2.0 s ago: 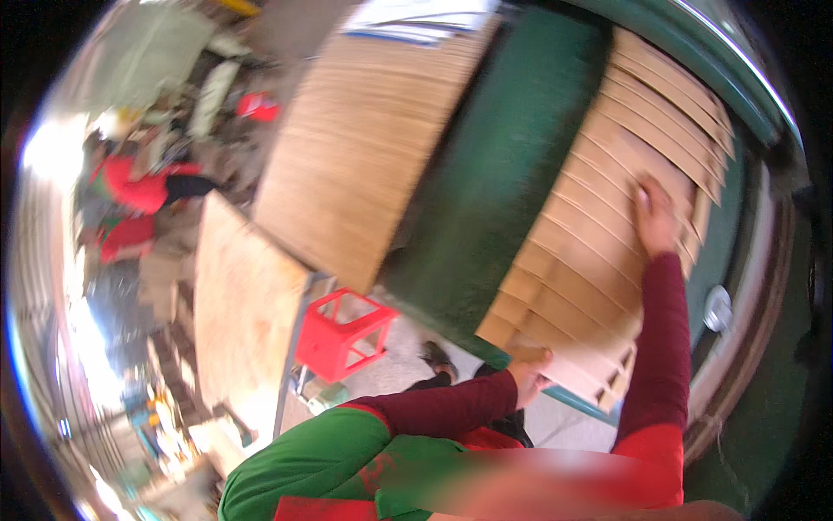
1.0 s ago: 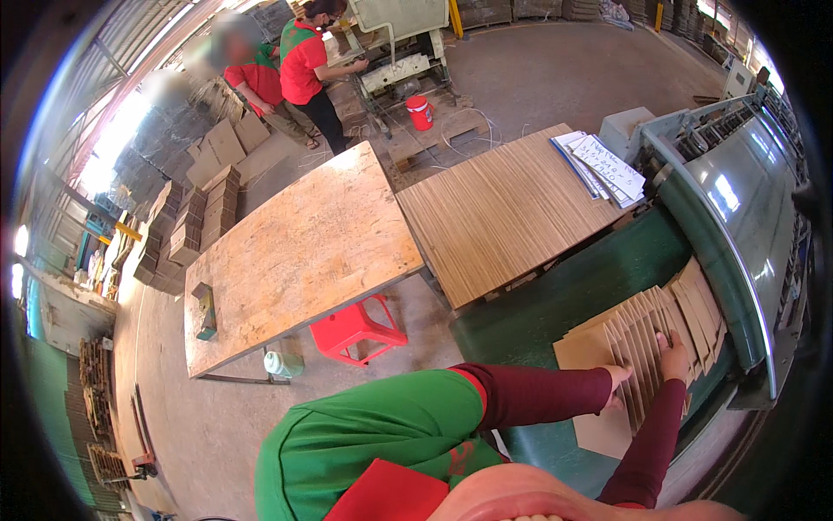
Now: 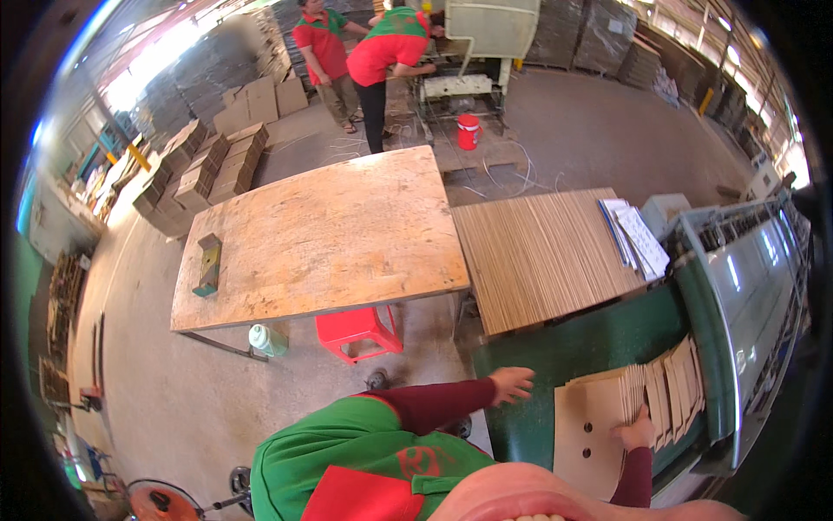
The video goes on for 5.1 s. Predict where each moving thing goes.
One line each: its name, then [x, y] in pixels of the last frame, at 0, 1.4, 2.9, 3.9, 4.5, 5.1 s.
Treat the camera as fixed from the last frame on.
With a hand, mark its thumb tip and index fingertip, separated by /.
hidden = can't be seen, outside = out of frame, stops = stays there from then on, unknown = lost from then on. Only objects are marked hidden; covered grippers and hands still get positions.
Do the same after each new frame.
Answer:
bunch of folded brown cardboard blanks: [601, 423] [318, 217] [344, 209] stops
bunch of folded brown cardboard blanks: [675, 391] [675, 391] [675, 391] [613, 420] [604, 427] [617, 427]
left hand: [527, 371]/[529, 374] [274, 234]/[286, 229] [389, 367]/[390, 364] [516, 417]/[509, 418] [581, 419]/[579, 418] [623, 420]/[621, 412]
right hand: [614, 433]/[646, 407] [305, 258]/[301, 226] [572, 416]/[575, 419] [591, 430]/[610, 426] [592, 437]/[608, 431] [631, 424]/[643, 420]

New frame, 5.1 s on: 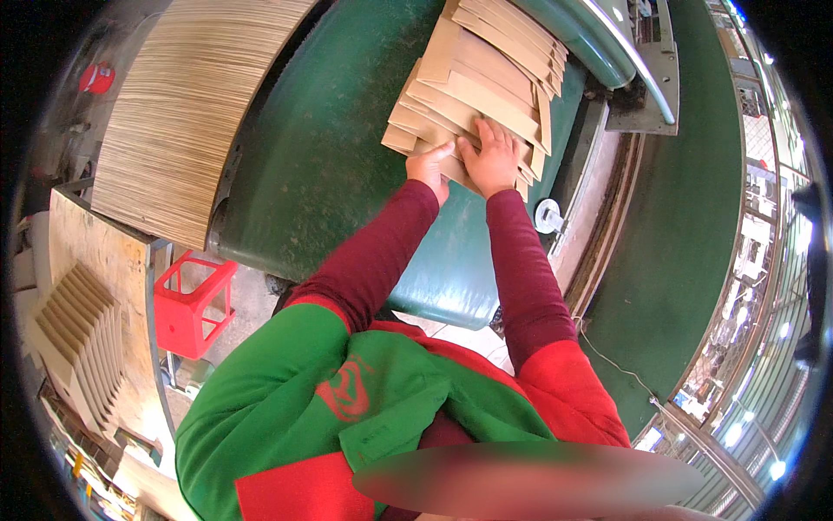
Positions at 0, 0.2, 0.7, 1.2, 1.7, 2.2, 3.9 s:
bunch of folded brown cardboard blanks: [462, 137] [463, 139] [460, 149] [462, 155] [461, 162] [483, 135] [456, 123]
single folded brown cardboard blank: [487, 81] [487, 81] [496, 86] [480, 85] [486, 101] [651, 101] hidden
left hand: [448, 145]/[440, 134] [447, 150]/[445, 139] [445, 172]/[441, 154] [458, 151]/[447, 142] [447, 144]/[441, 146] [455, 134]/[467, 127] [452, 125]/[457, 123]
right hand: [464, 141]/[480, 123] [469, 137]/[476, 127] [484, 137]/[499, 116] [490, 147]/[489, 105] [542, 161]/[529, 125] [728, 160]/[734, 139] [537, 504]/[543, 496]

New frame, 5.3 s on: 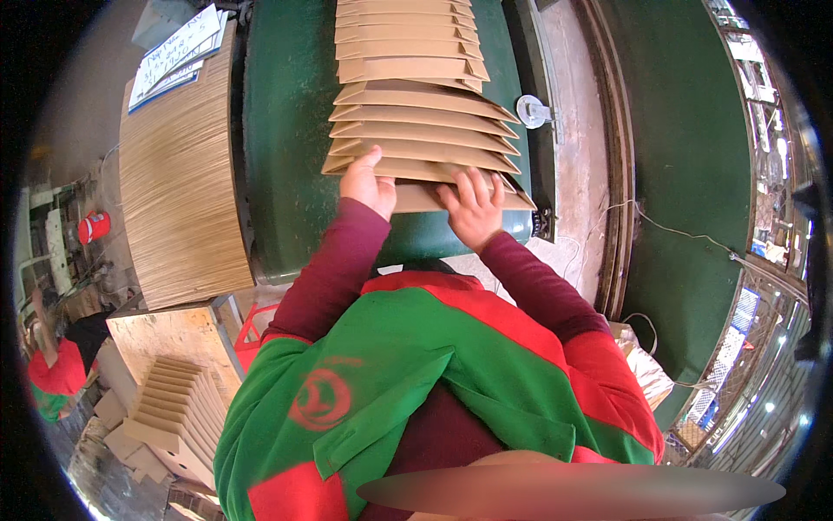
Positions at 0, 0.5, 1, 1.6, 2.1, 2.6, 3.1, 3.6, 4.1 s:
bunch of folded brown cardboard blanks: [423, 143] [418, 136] [427, 135] [421, 136] [433, 148] [435, 89] [435, 97] [418, 94] [415, 179]
left hand: [375, 148]/[366, 138] [348, 202]/[342, 207] [402, 141]/[399, 135] [311, 134]/[312, 138] [367, 49]/[367, 47] [347, 39]/[337, 42] [399, 118]/[420, 106] [392, 123]/[418, 97] [379, 212]/[410, 188]
right hand: [452, 201]/[443, 188] [436, 175]/[427, 163] [434, 162]/[425, 142] [441, 145]/[428, 124] [451, 161]/[435, 137] [447, 101]/[437, 69] [442, 108]/[427, 77] [411, 64]/[417, 59] [408, 147]/[435, 111]

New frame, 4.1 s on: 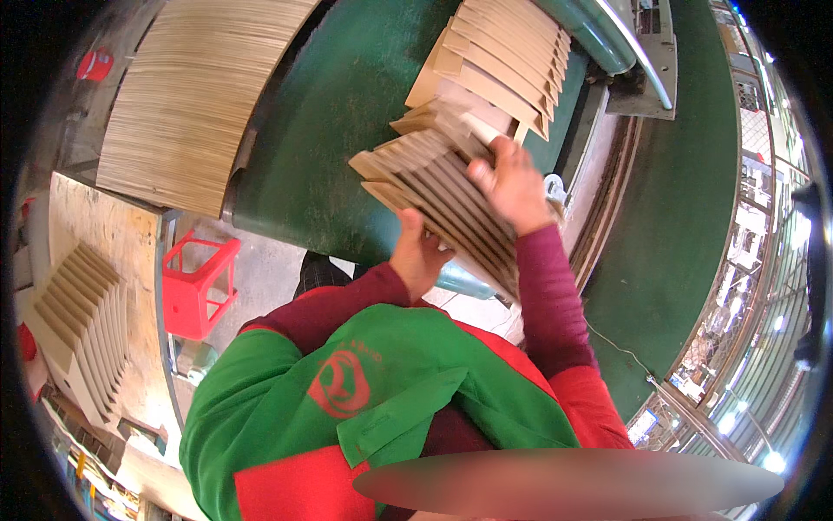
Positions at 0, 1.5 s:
bunch of folded brown cardboard blanks: [449, 195] [443, 225]
left hand: [403, 208]/[431, 199] [411, 234]/[386, 213]
right hand: [466, 165]/[499, 147] [453, 206]/[476, 143]

